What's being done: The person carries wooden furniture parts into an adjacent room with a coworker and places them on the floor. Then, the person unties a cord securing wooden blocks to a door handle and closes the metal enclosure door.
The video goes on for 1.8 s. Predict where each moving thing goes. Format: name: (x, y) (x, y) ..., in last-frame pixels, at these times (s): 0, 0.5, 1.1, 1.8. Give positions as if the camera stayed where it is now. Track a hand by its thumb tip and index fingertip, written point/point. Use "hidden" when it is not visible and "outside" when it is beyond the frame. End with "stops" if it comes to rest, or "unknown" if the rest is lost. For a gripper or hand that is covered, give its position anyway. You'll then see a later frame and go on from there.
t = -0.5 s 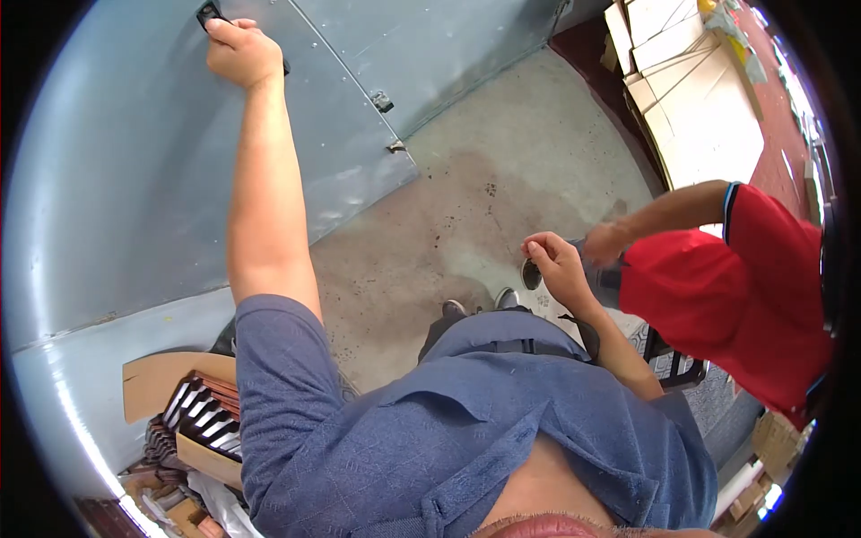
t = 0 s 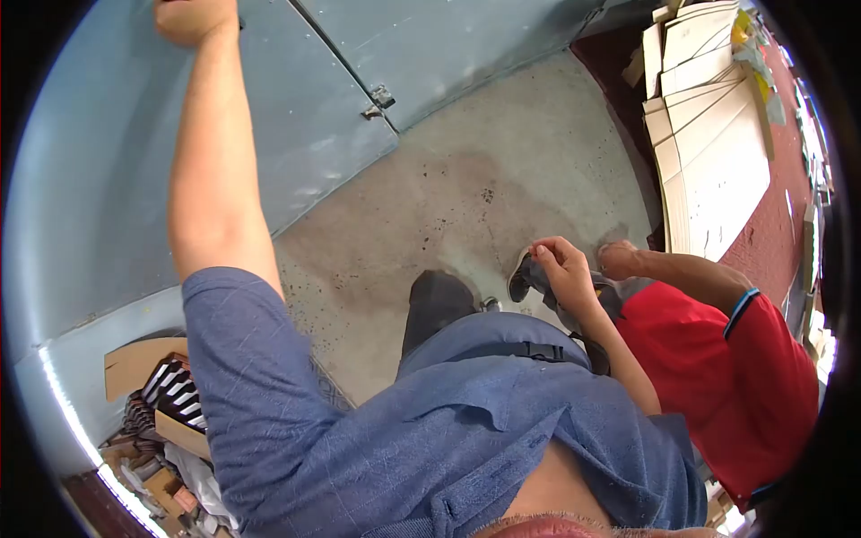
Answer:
blue-gray metal door: (161, 121) (250, 115) (173, 86) (165, 95)
right hand: (541, 253)/(536, 251) (544, 315)/(542, 314) (561, 300)/(559, 297) (563, 278)/(561, 275)

